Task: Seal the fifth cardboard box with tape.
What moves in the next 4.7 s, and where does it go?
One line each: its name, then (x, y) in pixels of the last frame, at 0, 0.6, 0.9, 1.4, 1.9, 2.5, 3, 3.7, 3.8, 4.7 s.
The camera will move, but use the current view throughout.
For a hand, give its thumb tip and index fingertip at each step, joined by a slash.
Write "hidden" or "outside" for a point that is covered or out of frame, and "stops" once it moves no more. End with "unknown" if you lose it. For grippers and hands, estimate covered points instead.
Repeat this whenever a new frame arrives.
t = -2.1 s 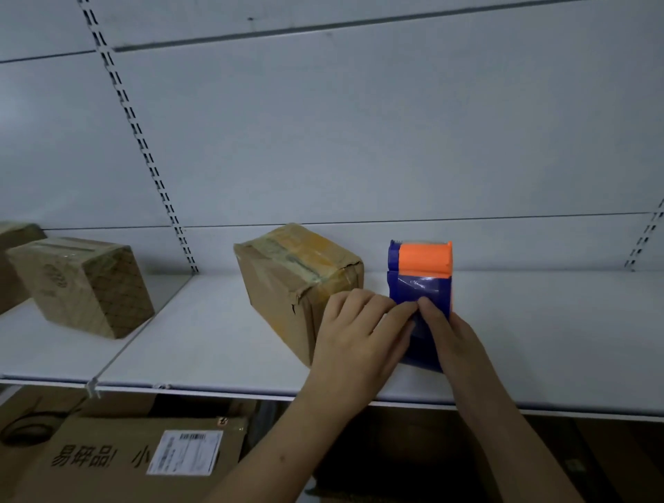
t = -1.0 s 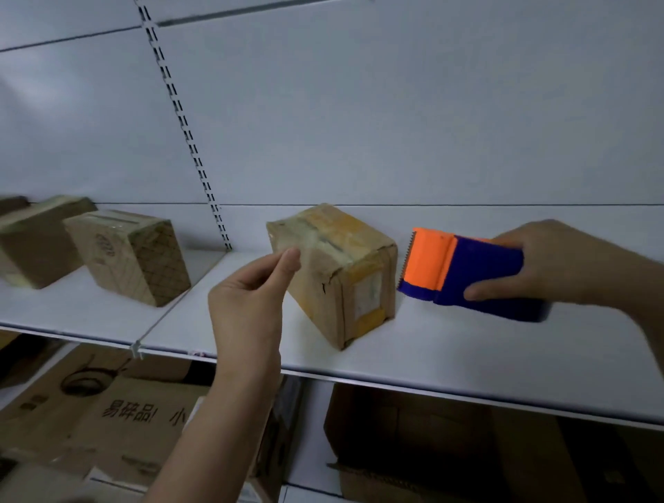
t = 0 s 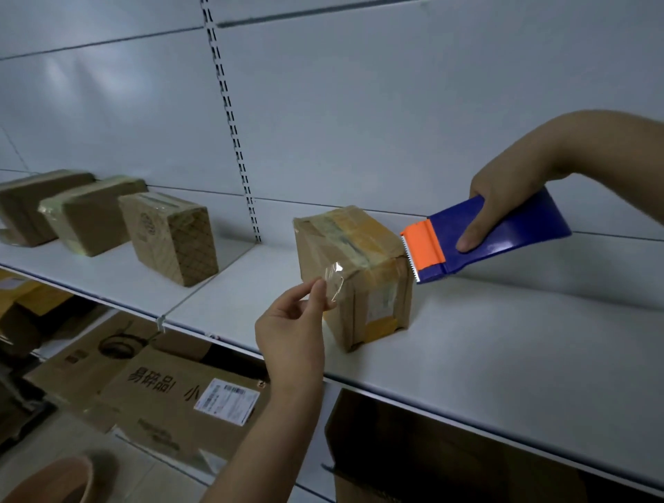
blue and orange tape dispenser: (483, 233) (469, 229) (458, 242) (415, 259) (448, 266) (440, 281) (453, 278) (462, 279) (437, 271) (469, 288)
small cardboard box with yellow tape: (354, 274) (343, 269) (342, 263) (333, 257) (335, 257) (341, 260) (341, 261) (339, 259) stops
left hand: (318, 280)/(320, 277) (331, 245)/(333, 221) (356, 259)/(356, 245) (330, 228)/(338, 216) (331, 229)/(327, 210) (373, 223)/(326, 204) (371, 220)/(323, 204) (372, 224)/(330, 205) (372, 225)/(331, 205) (365, 259)/(377, 208)
right hand: (461, 255)/(487, 238) (447, 248)/(478, 234) (432, 256)/(468, 248) (384, 266)/(425, 265) (425, 269)/(466, 283) (403, 282)/(461, 276) (414, 281)/(480, 272) (435, 283)/(497, 278) (408, 273)/(463, 268) (455, 293)/(495, 283)

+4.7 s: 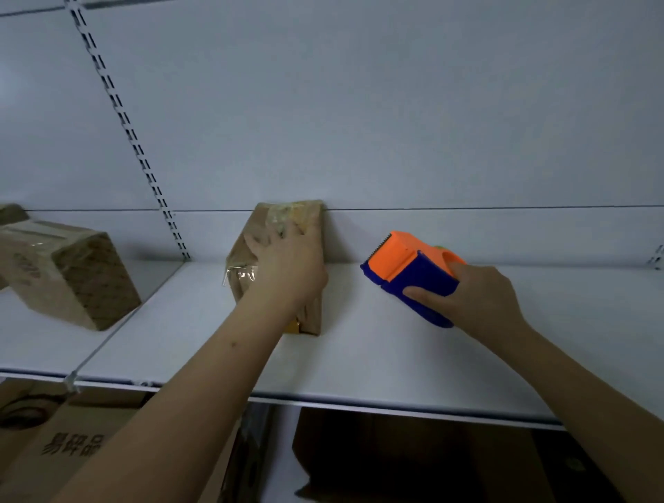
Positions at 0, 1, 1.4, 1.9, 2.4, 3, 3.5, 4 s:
blue and orange tape dispenser: (414, 277) (422, 294) (414, 299) (389, 335) (391, 411) outside outside outside
left hand: (309, 263)/(313, 207) (384, 298)/(385, 272) (359, 293)/(372, 288) (300, 308)/(307, 303) (203, 350)/(201, 347) (126, 463)/(134, 435) outside outside
right hand: (403, 285)/(435, 267) (403, 325)/(447, 306) (400, 330)/(443, 306) (374, 380)/(423, 345) (362, 448)/(411, 446) outside outside outside

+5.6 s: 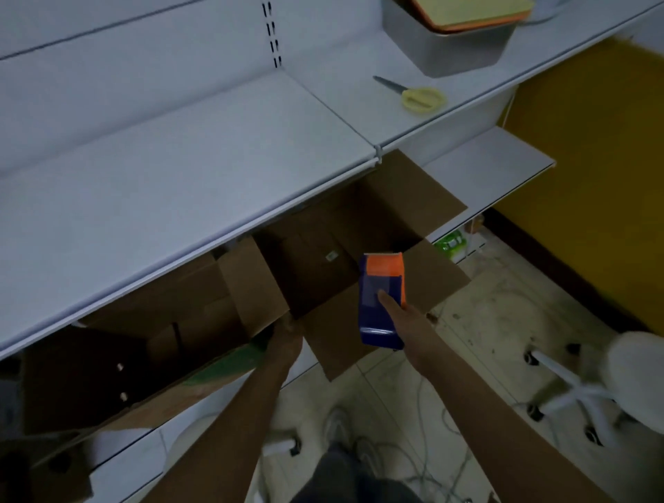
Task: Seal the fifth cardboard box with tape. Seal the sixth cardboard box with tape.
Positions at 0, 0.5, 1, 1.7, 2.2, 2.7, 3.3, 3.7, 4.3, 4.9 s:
blue and orange tape dispenser: (382, 299) (406, 274) (426, 257) (400, 247) (389, 204) (390, 179) (389, 188) (431, 186) (546, 210) (567, 236)
large cardboard box with blue tape and print: hidden (363, 262) (372, 261) (398, 277) (425, 275) (419, 276) (419, 282) (410, 293) (413, 302) (404, 294)
right hand: (377, 295)/(376, 304) (401, 266)/(403, 277) (419, 251)/(420, 262) (393, 248)/(389, 241) (379, 206)/(379, 202) (380, 174)/(384, 190) (382, 184)/(384, 198) (432, 181)/(426, 191) (543, 207)/(540, 222) (553, 239)/(561, 249)

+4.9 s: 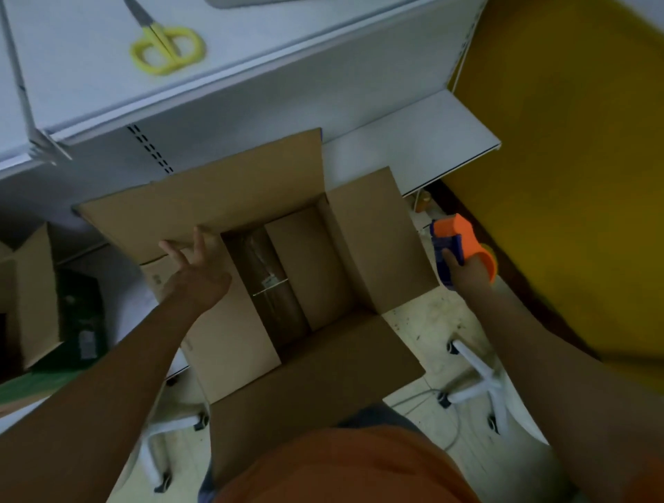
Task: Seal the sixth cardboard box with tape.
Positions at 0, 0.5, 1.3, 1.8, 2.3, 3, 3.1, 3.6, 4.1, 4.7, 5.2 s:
blue and orange tape dispenser: (460, 250) (443, 242) (450, 251) (414, 230) (329, 255) (396, 224) (411, 236) (403, 309) (375, 233) (314, 224) (239, 226)
large cardboard box with blue tape and print: (280, 296) (276, 289) (282, 300) (274, 290) (268, 281) (262, 270) (266, 272) (270, 281) (252, 255) (250, 242) (247, 244)
left hand: (224, 270)/(199, 231) (233, 281)/(205, 235) (257, 271)/(220, 237) (224, 232)/(176, 194) (157, 201)/(81, 180) (119, 210)/(105, 214) (123, 233)/(123, 230) (194, 297)/(175, 268) (154, 264)/(172, 276) (189, 284)/(172, 264) (177, 281)/(151, 257)
right hand: (444, 252)/(451, 265) (427, 244)/(433, 255) (443, 245)/(455, 256) (422, 220)/(398, 234) (326, 243)/(350, 263) (397, 209)/(402, 245) (410, 220)/(413, 250) (405, 288)/(390, 306) (384, 222)/(366, 225) (300, 233)/(318, 243) (230, 214)/(261, 239)

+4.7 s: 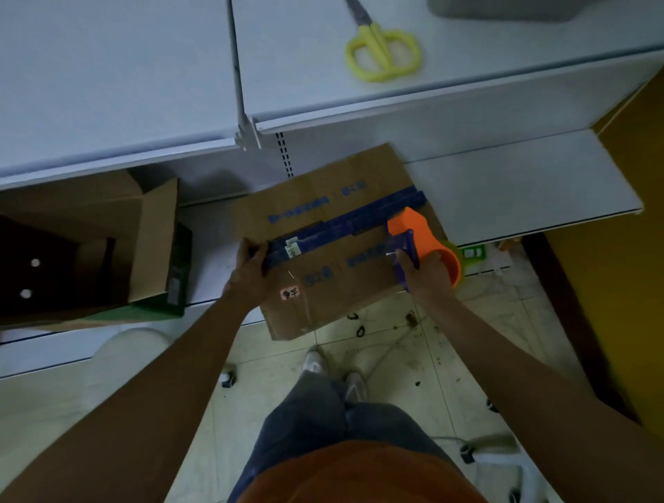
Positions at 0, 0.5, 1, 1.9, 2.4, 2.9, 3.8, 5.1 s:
blue and orange tape dispenser: (419, 248) (346, 230) (314, 253) (289, 255) (277, 239) (274, 236) (281, 236) (351, 218)
left hand: (278, 268)/(266, 243) (267, 261)/(250, 232) (256, 277)/(238, 235) (240, 252)/(243, 250) (212, 266)/(216, 268) (212, 273)/(217, 275) (235, 247)/(244, 250) (309, 254)/(286, 237)
right hand: (400, 252)/(418, 269) (342, 216)/(362, 249) (291, 231)/(322, 250) (245, 243)/(285, 246) (252, 250)/(292, 230) (250, 245)/(287, 238) (252, 249)/(285, 231) (339, 222)/(360, 217)

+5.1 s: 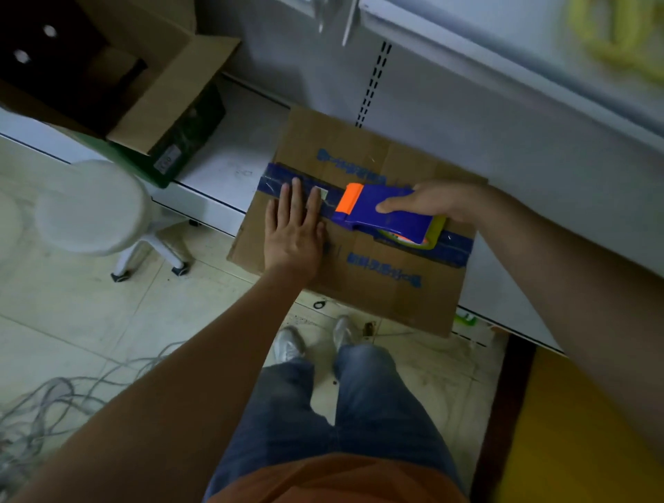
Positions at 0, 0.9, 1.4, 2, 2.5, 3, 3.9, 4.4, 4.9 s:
blue and orange tape dispenser: (387, 214) (515, 243) (531, 248) (509, 260) (577, 289) (547, 293) (472, 324) (537, 327) (652, 370)
large cardboard box with blue tape and print: (361, 218) (359, 219) (361, 216) (370, 222) (372, 218) (380, 217) (348, 212) (369, 231) (369, 231)
left hand: (320, 218)/(310, 186) (324, 219)/(316, 185) (381, 206)/(341, 190) (419, 241)/(400, 211) (424, 248)/(408, 218) (489, 251)/(427, 214) (451, 259)/(403, 215) (442, 252)/(432, 240) (663, 335)/outside
right hand: (372, 209)/(395, 218) (509, 249)/(522, 249) (525, 239)/(525, 249) (492, 252)/(510, 261) (570, 290)/(577, 297) (529, 283)/(559, 294) (456, 315)/(480, 326) (559, 350)/(562, 348) outside/(638, 379)

